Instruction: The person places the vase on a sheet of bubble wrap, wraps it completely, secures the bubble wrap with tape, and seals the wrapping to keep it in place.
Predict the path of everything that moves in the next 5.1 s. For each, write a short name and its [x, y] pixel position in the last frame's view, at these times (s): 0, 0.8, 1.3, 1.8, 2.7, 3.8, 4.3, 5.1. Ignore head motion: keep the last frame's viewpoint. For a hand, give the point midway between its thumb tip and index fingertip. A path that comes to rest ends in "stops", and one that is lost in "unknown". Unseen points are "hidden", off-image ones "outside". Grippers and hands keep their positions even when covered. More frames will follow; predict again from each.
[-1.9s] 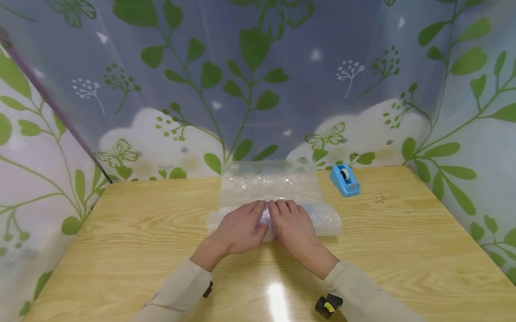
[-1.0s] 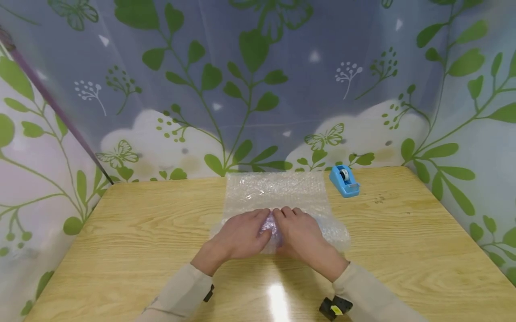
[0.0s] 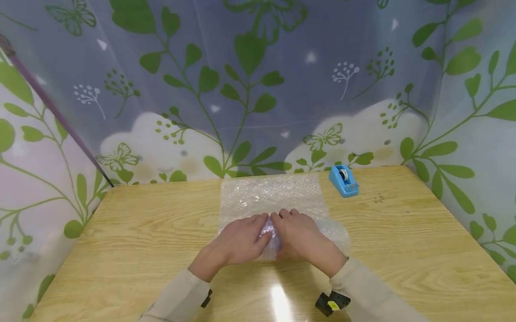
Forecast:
left hand: [268, 220] [266, 221] [269, 224] [270, 218] [271, 221] [268, 223] [268, 226] [266, 237]

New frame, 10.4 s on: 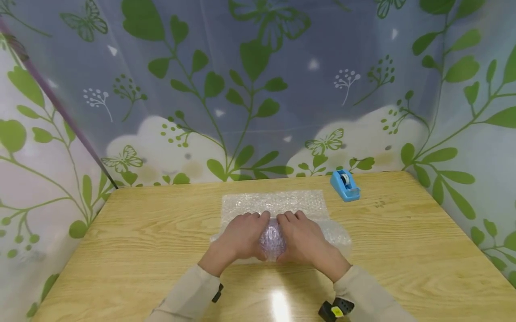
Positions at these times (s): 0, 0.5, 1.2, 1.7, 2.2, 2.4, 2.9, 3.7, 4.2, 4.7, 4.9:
left hand: [266, 238] [264, 237] [266, 239] [269, 237] [268, 237] [267, 235] [265, 233] [265, 233] [266, 230] stops

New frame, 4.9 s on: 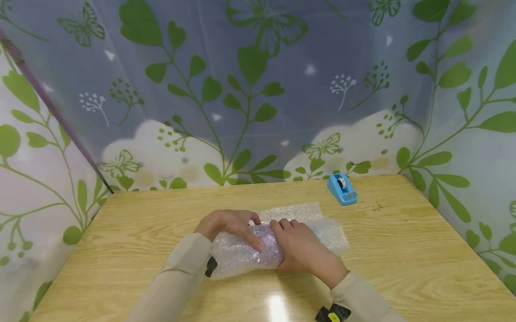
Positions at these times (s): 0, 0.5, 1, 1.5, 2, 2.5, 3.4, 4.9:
purple and blue vase: [273, 245] [273, 245] [275, 245] [276, 244] [276, 244] [277, 242] [276, 240] [276, 235]
right hand: [274, 241] [274, 243] [277, 242] [277, 243] [277, 244] [275, 238] [279, 233] [277, 229]

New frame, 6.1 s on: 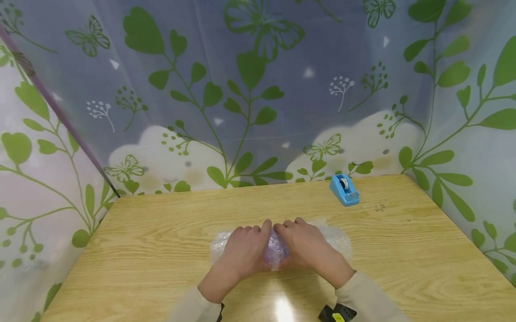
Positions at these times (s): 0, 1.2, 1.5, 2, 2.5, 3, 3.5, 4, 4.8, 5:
purple and blue vase: [278, 247] [280, 247] [280, 247] [280, 246] [279, 243] [278, 240] [274, 237] stops
left hand: [271, 244] [268, 240] [270, 239] [268, 238] [269, 241] [267, 239] [264, 237] [262, 228] stops
right hand: [276, 244] [276, 243] [277, 242] [280, 244] [281, 235] [279, 233] [274, 235] [278, 232] [275, 229] [275, 229]

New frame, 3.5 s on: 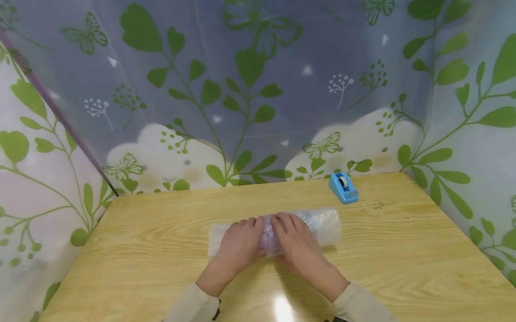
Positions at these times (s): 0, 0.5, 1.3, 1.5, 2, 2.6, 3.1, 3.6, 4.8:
clear bubble wrap sheet: [275, 234] [277, 234] [276, 234] [275, 234] [276, 232] [277, 230] [275, 227] [274, 225] [273, 223]
purple and blue vase: [273, 235] [276, 234] [274, 234] [274, 234] [275, 232] [275, 230] [274, 227] [273, 225] [271, 223]
left hand: [263, 235] [261, 226] [258, 229] [259, 228] [260, 228] [260, 221] stops

